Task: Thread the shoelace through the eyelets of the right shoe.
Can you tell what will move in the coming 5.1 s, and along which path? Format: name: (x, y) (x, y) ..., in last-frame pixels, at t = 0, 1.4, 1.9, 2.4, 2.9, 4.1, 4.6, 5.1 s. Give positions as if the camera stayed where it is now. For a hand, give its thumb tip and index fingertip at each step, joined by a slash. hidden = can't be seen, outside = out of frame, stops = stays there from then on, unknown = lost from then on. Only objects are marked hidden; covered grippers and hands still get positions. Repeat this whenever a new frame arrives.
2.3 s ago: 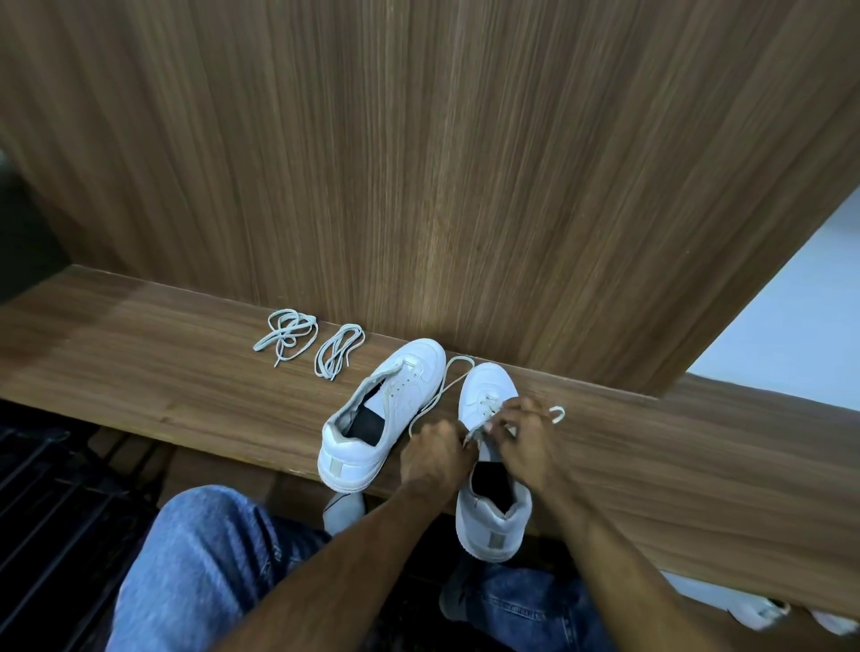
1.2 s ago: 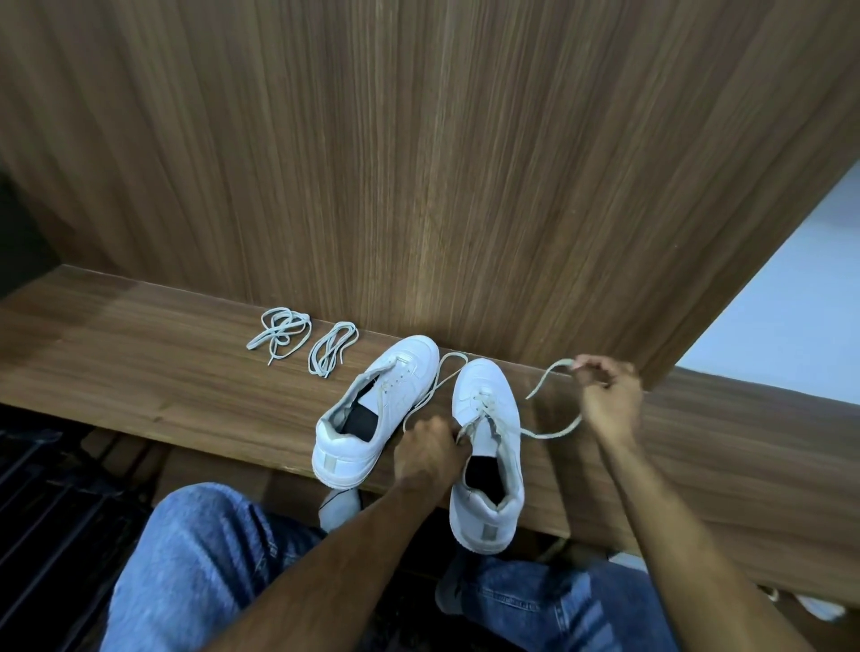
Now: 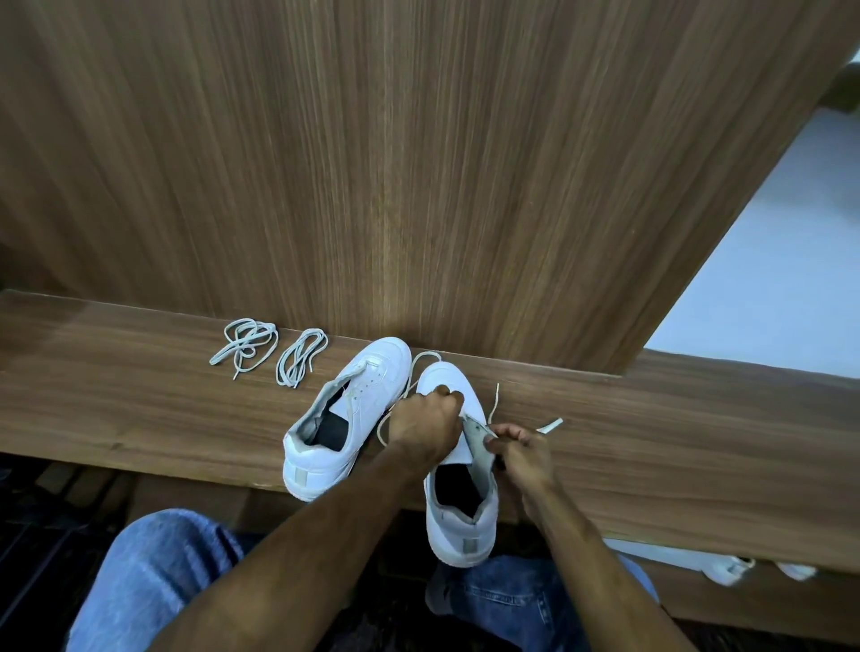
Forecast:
off-white shoelace: (473, 422) (468, 422) (447, 413) (456, 407) (449, 414) (452, 413) (448, 409) (439, 412)
left hand: (459, 410)/(452, 399) (450, 409)/(450, 395) (423, 351)/(413, 325) (446, 361)/(448, 371) (449, 376)/(435, 360) (430, 434)/(423, 435) stops
right hand: (485, 442)/(478, 435) (481, 442)/(473, 439) (479, 442)/(472, 437) (481, 444)/(474, 439) (481, 444)/(472, 438) (487, 407)/(483, 396) (487, 384)/(475, 386) (440, 427)/(438, 418)

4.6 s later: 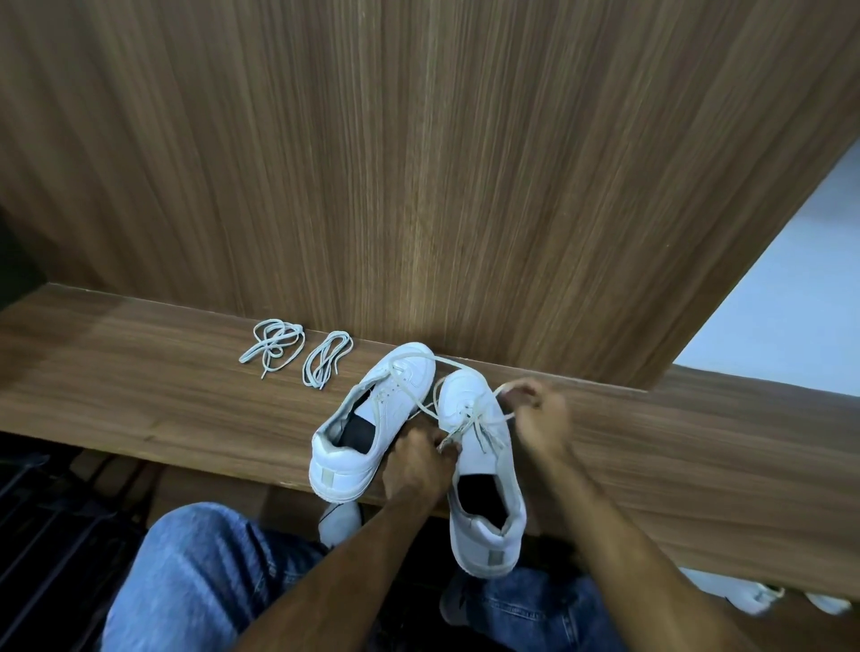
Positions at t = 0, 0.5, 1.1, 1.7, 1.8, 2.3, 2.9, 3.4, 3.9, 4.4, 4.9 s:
off-white shoelace: (476, 418) (466, 420) (469, 420) (494, 401) (483, 417) (468, 413) (475, 416) (489, 416) (481, 411) (476, 394) (482, 384)
left hand: (455, 441)/(445, 440) (458, 440)/(445, 443) (456, 442)/(442, 445) (456, 441)/(443, 445) (458, 442)/(443, 445) (455, 442)/(443, 444) (452, 444)/(443, 457) (480, 419)/(478, 396) (462, 395)/(460, 382) (453, 352)/(458, 354) (475, 409)/(473, 388)
right hand: (515, 394)/(503, 396) (466, 436)/(464, 426) (479, 457)/(477, 439) (552, 364)/(550, 356) (528, 390)/(537, 372) (484, 387)/(482, 394) (504, 442)/(502, 448) (511, 439)/(504, 448) stops

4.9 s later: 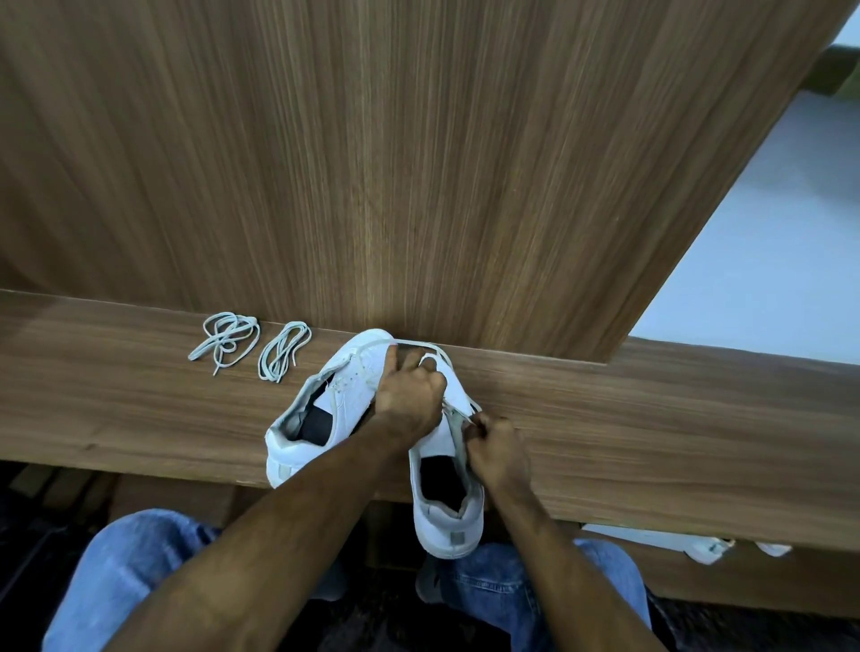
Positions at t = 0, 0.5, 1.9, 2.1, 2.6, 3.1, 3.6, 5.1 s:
off-white shoelace: (441, 367) (435, 395) (439, 391) (421, 391) (421, 392) (415, 401) (427, 396) (433, 396)
left hand: (435, 392)/(433, 372) (423, 354)/(421, 333) (423, 380)/(426, 359) (403, 318)/(407, 316) (414, 416)/(403, 420) stops
right hand: (473, 422)/(465, 428) (471, 423)/(464, 434) (471, 424)/(463, 434) (471, 424)/(465, 434) (471, 427)/(460, 422) (425, 423)/(421, 409) (438, 401)/(442, 388) (436, 401)/(438, 377)

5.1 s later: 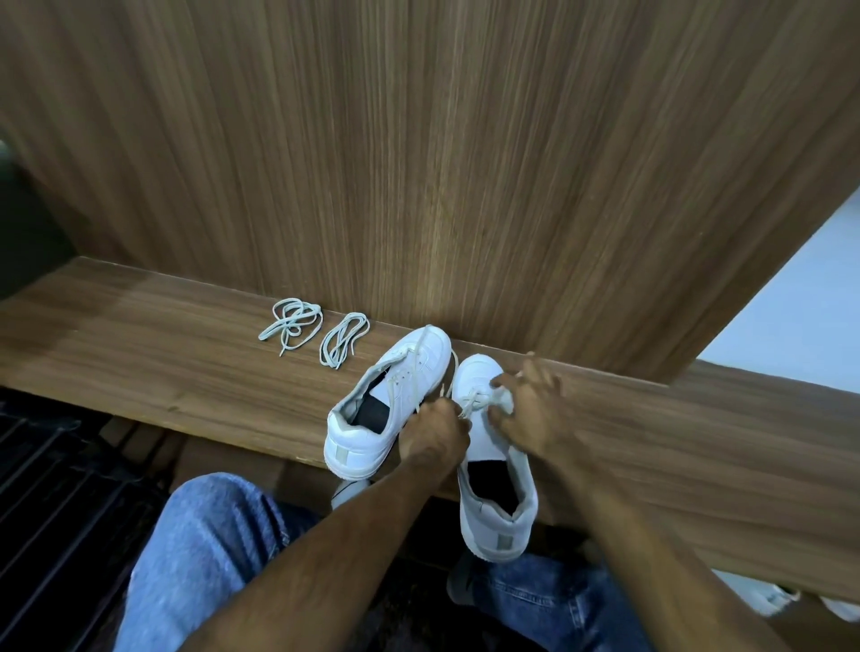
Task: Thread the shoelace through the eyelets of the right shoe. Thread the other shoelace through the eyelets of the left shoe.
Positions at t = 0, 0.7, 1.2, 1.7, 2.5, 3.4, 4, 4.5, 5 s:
white sneaker: (490, 457) (490, 457) (490, 455) (492, 456) (492, 455) (492, 457) (516, 458) stops
off-white shoelace: (488, 398) (519, 404) (516, 388) (513, 403) (557, 358) (626, 338) outside outside outside
left hand: (465, 419)/(456, 414) (465, 420)/(456, 415) (464, 419)/(454, 415) (467, 420)/(456, 414) (468, 419)/(455, 412) (466, 420)/(457, 415) (790, 422)/(768, 438) outside outside
right hand: (490, 403)/(493, 380) (529, 371)/(530, 363) (527, 364)/(516, 359) (511, 372)/(499, 366) (570, 296)/(565, 300) (628, 284)/(635, 288) outside outside outside

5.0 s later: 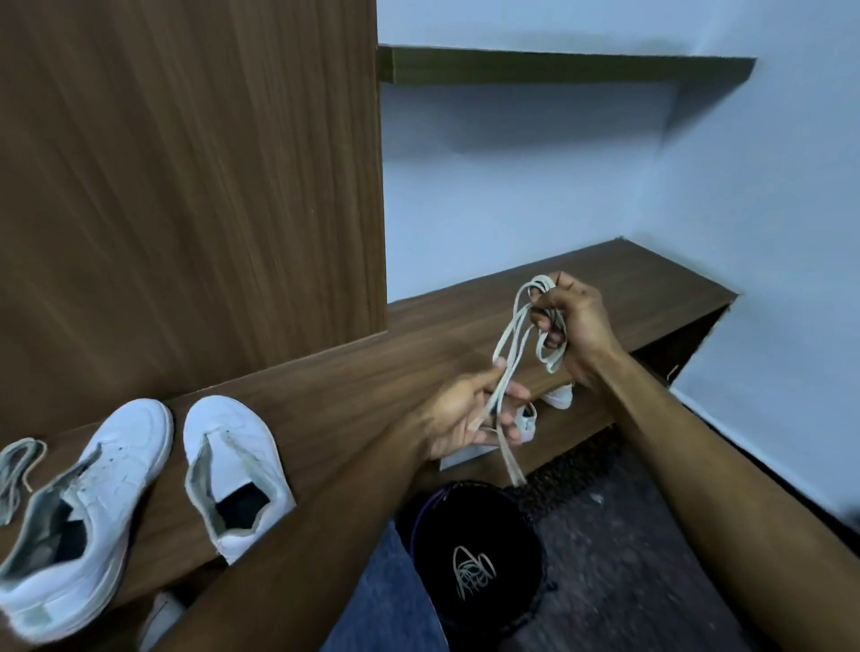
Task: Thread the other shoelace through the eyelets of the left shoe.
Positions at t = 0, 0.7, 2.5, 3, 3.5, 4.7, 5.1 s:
white sneaker: (236, 477) (236, 477) (220, 454) (214, 450) (224, 451) (295, 430) (295, 430)
off-white shoelace: (524, 339) (486, 530) hidden hidden hidden hidden hidden
white shoelace: (16, 473) hidden (1, 465) (39, 470) (32, 476) (199, 469) (216, 443)
left hand: (505, 363)/(526, 400) (480, 462)/(472, 465) (24, 467)/(35, 465) (50, 475)/(19, 496) outside (158, 387)/(167, 393) (78, 421)/(88, 428)
right hand: (535, 303)/(536, 298) (509, 498)/(514, 508) (174, 468)/(192, 433) (165, 468)/(192, 427) (168, 492)/(195, 430) (176, 413)/(161, 391) (292, 351)/(275, 351)

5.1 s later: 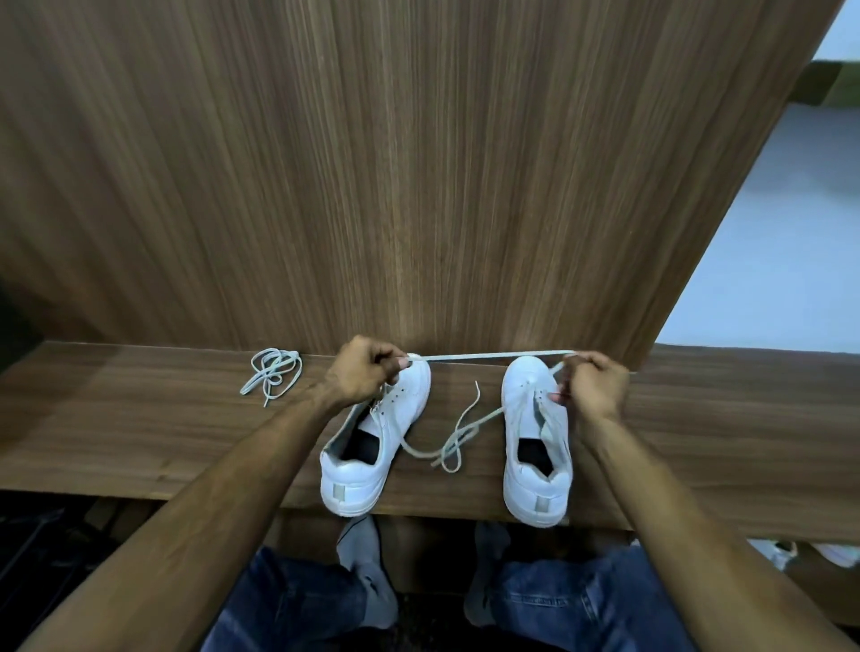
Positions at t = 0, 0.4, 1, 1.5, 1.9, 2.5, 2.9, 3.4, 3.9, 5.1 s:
white sneaker: (375, 436) (375, 436) (375, 436) (375, 436) (375, 436) (375, 436) (386, 445) (413, 468) (415, 469) (405, 473)
white shoelace: (464, 417) (455, 427) (467, 413) (472, 420) (459, 443) (458, 455) (459, 459) (468, 462) (465, 465) (460, 459)
left hand: (405, 361)/(407, 369) (447, 360)/(449, 367) (405, 361)/(407, 369) (393, 376)/(391, 392) (440, 387)/(438, 399) (422, 395)/(423, 397) (353, 446)/(360, 442) (403, 423)/(407, 409) (410, 416)/(418, 415) (382, 424)/(391, 424)
right hand: (572, 367)/(563, 361) (465, 382)/(463, 360) (503, 382)/(506, 361) (534, 376)/(523, 379) (456, 393)/(458, 399) (452, 400)/(442, 409) (444, 409)/(444, 416) (442, 405)/(433, 408) (429, 405)/(427, 412) (409, 417)/(411, 419)

